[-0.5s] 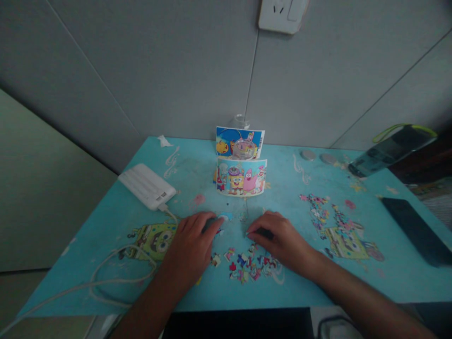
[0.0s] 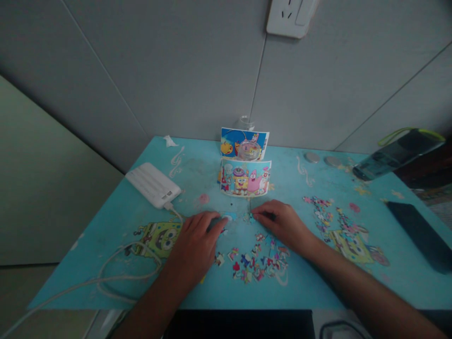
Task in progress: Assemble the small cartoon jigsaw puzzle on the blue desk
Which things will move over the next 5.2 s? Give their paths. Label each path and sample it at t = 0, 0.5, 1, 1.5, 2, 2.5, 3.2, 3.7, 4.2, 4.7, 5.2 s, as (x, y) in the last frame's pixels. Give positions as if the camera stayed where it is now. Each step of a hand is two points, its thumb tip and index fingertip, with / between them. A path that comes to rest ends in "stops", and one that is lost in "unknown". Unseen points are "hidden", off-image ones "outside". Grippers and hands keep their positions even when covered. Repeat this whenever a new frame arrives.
small light blue jigsaw piece: (251, 215) (281, 201) (285, 232) hidden hidden hidden hidden hidden hidden hidden hidden
right hand: (257, 215)/(252, 216) (286, 197)/(281, 197) (291, 232)/(286, 235) (298, 233)/(293, 234) (282, 241)/(281, 241) (279, 245)/(273, 233) (283, 235)/(274, 227) (283, 236)/(279, 234) (283, 237)/(280, 234) (300, 207)/(294, 206) (298, 208)/(293, 207)

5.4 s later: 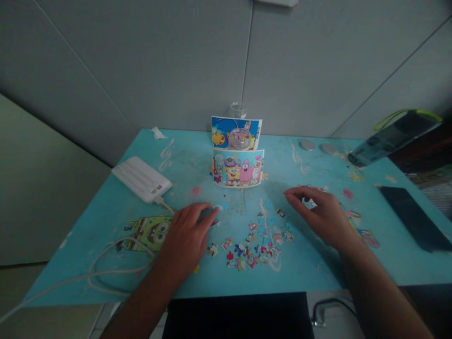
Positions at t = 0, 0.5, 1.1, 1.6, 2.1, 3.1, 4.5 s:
right hand: (290, 197)/(285, 196) (288, 198)/(283, 197) (287, 200)/(282, 198) (286, 200)/(281, 199) (285, 201)/(280, 200) (273, 209)/(268, 205) (275, 207)/(267, 206)

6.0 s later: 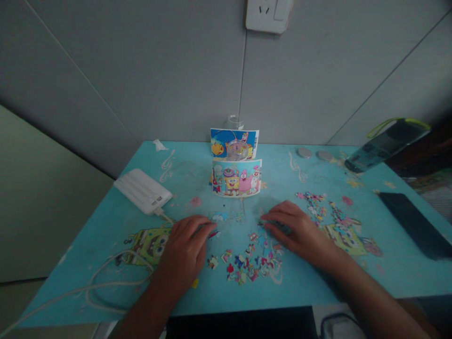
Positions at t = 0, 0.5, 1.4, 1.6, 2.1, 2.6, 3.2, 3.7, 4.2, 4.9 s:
small sky blue jigsaw piece: hidden hidden (261, 232) (259, 230) (229, 214) (222, 219) stops
left hand: (203, 235)/(218, 227) (203, 235)/(218, 226) (215, 236)/(225, 219) (216, 236)/(225, 219) (219, 237)/(225, 222) (218, 236)/(225, 221) (217, 236)/(224, 221) (217, 236)/(225, 221) (214, 237)/(224, 221) (211, 237)/(223, 221)
right hand: (269, 226)/(261, 220) (265, 233)/(260, 226) (262, 234)/(266, 229) (263, 230)/(268, 228) (238, 217)/(230, 215) (229, 226)/(224, 221) (231, 220)/(228, 215) (233, 219)/(232, 216) (232, 219)/(230, 215) (226, 221)/(224, 214)

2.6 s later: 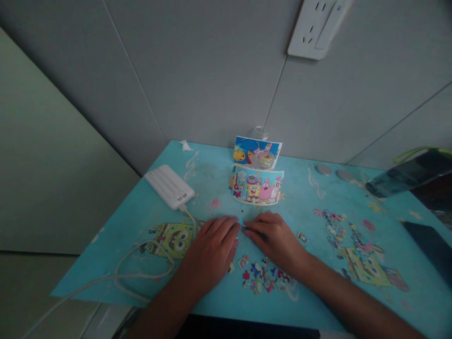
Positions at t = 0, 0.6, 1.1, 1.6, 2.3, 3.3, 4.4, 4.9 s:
right hand: (247, 232)/(242, 226) (249, 227)/(245, 221) (251, 226)/(250, 223) (250, 226)/(247, 222) (244, 226)/(242, 219) (261, 234)/(258, 218) (256, 232)/(256, 225) (254, 230)/(254, 223)

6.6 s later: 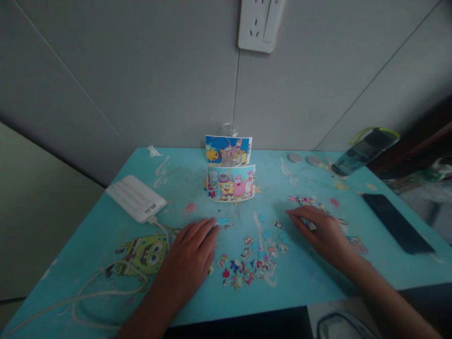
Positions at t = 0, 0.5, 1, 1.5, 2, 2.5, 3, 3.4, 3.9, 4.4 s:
small turquoise jigsaw piece: hidden hidden (278, 231) (238, 217) (236, 220) (233, 220) (249, 216) (260, 215) (260, 214) (244, 221)
right hand: (296, 219)/(287, 215) (292, 242)/(283, 233) (285, 232)/(281, 232) (241, 217)/(238, 220) (240, 226)/(236, 216) (237, 227)/(235, 218) (255, 219)/(250, 209) (278, 207)/(274, 205) (262, 220)/(259, 213) (246, 229)/(242, 220)

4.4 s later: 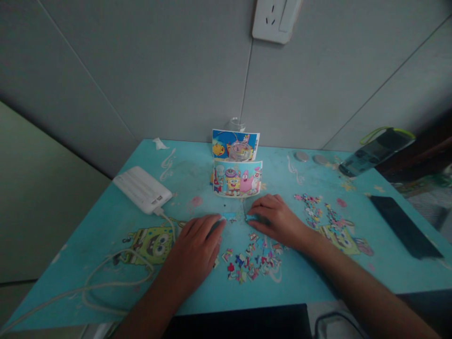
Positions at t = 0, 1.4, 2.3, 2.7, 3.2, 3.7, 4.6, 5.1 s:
small light blue jigsaw piece: hidden hidden hidden hidden hidden (272, 232) (280, 203) (277, 206)
right hand: (251, 225)/(247, 216) (259, 224)/(253, 222) (256, 224)/(248, 213) (255, 221)/(249, 217) (272, 212)/(264, 207) (276, 236)/(273, 231) (286, 203)/(282, 201) (284, 208)/(278, 204)

